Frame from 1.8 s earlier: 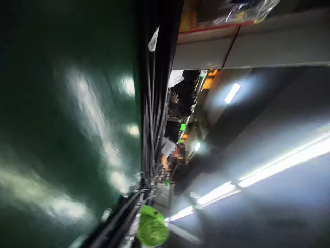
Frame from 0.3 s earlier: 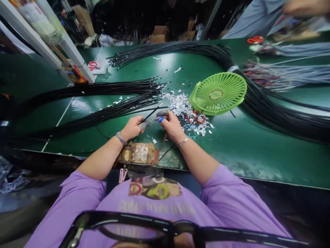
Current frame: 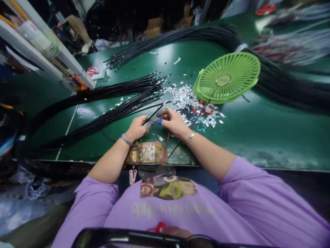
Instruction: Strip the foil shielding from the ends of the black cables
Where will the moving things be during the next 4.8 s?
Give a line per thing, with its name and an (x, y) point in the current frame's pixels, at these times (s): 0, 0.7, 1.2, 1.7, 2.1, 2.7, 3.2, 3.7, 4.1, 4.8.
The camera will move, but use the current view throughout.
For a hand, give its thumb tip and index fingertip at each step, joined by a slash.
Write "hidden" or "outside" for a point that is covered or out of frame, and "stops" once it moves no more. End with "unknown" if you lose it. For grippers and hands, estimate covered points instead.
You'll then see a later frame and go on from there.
single black cable: (152, 115) (147, 116) (148, 116) (151, 118) (150, 119) (150, 118) (153, 120) (151, 119) (151, 118) (149, 164)
small snips with red strap: (169, 122) (171, 121) (165, 122) (167, 122) (165, 124) (165, 128) (165, 128) (166, 129) (168, 129) (172, 139)
left hand: (155, 124)/(150, 127) (151, 119)/(147, 124) (153, 121)/(148, 125) (152, 122)/(149, 125) (150, 122)/(149, 123) (149, 122)/(149, 124) (148, 125)/(150, 123) (151, 123)/(149, 125) (154, 125)/(150, 130) (141, 172)/(142, 170)
right hand: (154, 122)/(158, 116) (157, 119)/(160, 119) (152, 122)/(157, 117) (154, 121)/(158, 116) (154, 126)/(157, 120) (155, 122)/(158, 123) (151, 125)/(157, 124) (154, 119)/(159, 121) (154, 121)/(159, 122) (154, 130)/(158, 132)

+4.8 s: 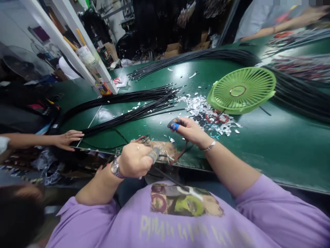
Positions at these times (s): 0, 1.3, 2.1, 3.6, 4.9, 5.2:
single black cable: (161, 156) (159, 224) (160, 218) (135, 205) (139, 203) (137, 208)
small snips with red strap: (185, 136) hidden hidden (153, 177) stops
left hand: (153, 161)/(153, 160) (150, 204)/(152, 205) (149, 206)/(152, 203) (135, 180)/(139, 175) (138, 181)/(142, 177) (139, 187)/(142, 183)
right hand: (168, 126)/(172, 130) (156, 208)/(167, 205) (156, 216)/(167, 213) (146, 164)/(147, 173) (145, 162)/(147, 171) (146, 165)/(146, 174)

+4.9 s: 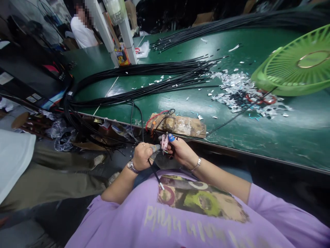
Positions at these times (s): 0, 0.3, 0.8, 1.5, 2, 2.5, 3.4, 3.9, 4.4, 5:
single black cable: (154, 172) (153, 174) (148, 175) (148, 175) (146, 173) (150, 168) (152, 177) (155, 180) (115, 170) (184, 101)
small snips with red strap: (173, 149) (173, 150) (176, 162) (177, 162) (175, 153) (172, 148) (177, 156) hidden hidden (223, 113)
left hand: (154, 152)/(159, 150) (155, 157)/(158, 155) (154, 159)/(157, 159) (156, 160)/(157, 159) (153, 158)/(157, 154) (154, 152)/(159, 148) (154, 158)/(158, 155) (158, 162)/(161, 159) (140, 145)/(151, 137) (170, 102)/(174, 97)
right hand: (166, 134)/(165, 144) (167, 137)/(163, 147) (164, 155)/(166, 160) (163, 153)/(166, 157) (164, 142)/(169, 147) (164, 134)/(164, 144) (169, 142)/(165, 154) (164, 159)/(171, 160) (184, 159)/(183, 160) (208, 97)/(202, 93)

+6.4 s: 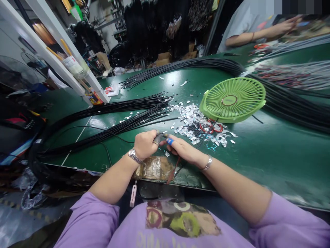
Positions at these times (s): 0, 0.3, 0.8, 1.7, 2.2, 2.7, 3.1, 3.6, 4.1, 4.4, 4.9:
small snips with red strap: (178, 154) (179, 153) (176, 152) (176, 153) (176, 153) (178, 146) (175, 137) (177, 145) (175, 141) stops
left hand: (158, 137)/(157, 136) (157, 134)/(157, 134) (158, 138)/(158, 137) (159, 137)/(158, 137) (165, 133)/(158, 140) (164, 135)/(158, 141) (168, 142)/(161, 146) (159, 138)/(159, 141) (159, 142)/(161, 141) (159, 143)/(161, 142) (164, 140)/(160, 146)
right hand: (164, 140)/(160, 145) (164, 138)/(164, 146) (163, 138)/(165, 146) (164, 139)/(166, 147) (166, 141)/(166, 147) (166, 138)/(164, 137) (165, 136)/(169, 139) (169, 140)/(168, 143) (171, 141)/(171, 141) (170, 142)/(170, 142) (168, 140)/(171, 141)

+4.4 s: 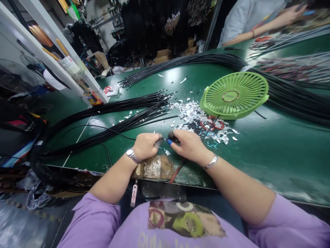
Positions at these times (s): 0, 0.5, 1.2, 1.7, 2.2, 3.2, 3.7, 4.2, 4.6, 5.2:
single black cable: (162, 138) (163, 139) (163, 136) (163, 139) (158, 137) (161, 135) (161, 136) (162, 139) (152, 129) (161, 135)
small snips with red strap: (175, 138) (175, 138) (180, 139) (175, 138) (174, 142) (173, 137) (173, 137) (173, 138) (169, 149) (177, 138)
left hand: (159, 142)/(161, 140) (164, 139)/(160, 144) (166, 137)/(160, 141) (162, 142)/(161, 146) (156, 140)/(158, 141) (156, 138)/(158, 138) (156, 140)/(159, 140) (164, 139)/(158, 143) (156, 128)/(153, 133) (164, 134)/(157, 139)
right hand: (170, 140)/(170, 141) (168, 139)/(171, 140) (167, 137)/(167, 128) (172, 142)/(168, 141) (165, 143)/(167, 143) (170, 137)/(169, 138) (169, 137)/(170, 139) (166, 139)/(171, 141) (163, 146)/(170, 148) (163, 140)/(162, 135)

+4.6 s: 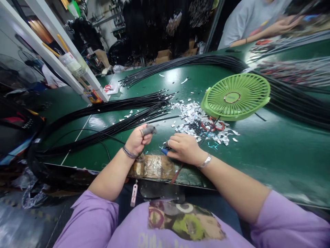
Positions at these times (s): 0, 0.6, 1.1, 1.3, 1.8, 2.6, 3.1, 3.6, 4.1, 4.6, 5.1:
single black cable: (153, 129) (162, 134) (165, 136) (162, 135) (164, 139) (165, 139) (164, 137) (164, 137) (164, 137) (164, 137) (167, 142)
small snips with red strap: (170, 149) (178, 138) (178, 134) (178, 135) (180, 135) (178, 139) (179, 137) (179, 136) (179, 136) (180, 135) (181, 142)
left hand: (158, 127)/(153, 133) (165, 134)/(158, 139) (167, 138)/(161, 145) (162, 137)/(159, 141) (156, 141)/(158, 141) (165, 143)/(162, 145) (157, 141)/(158, 141) (159, 141)/(158, 141) (159, 141)/(158, 142) (160, 141)/(159, 142) (158, 147)/(161, 145)
right hand: (164, 146)/(170, 149) (164, 140)/(163, 135) (168, 135)/(170, 137) (168, 138)/(168, 137) (165, 138)/(169, 141) (171, 142)/(174, 145) (164, 140)/(165, 138) (165, 139)/(167, 139) (165, 138)/(169, 140) (167, 140)/(171, 141) (166, 142)/(173, 144)

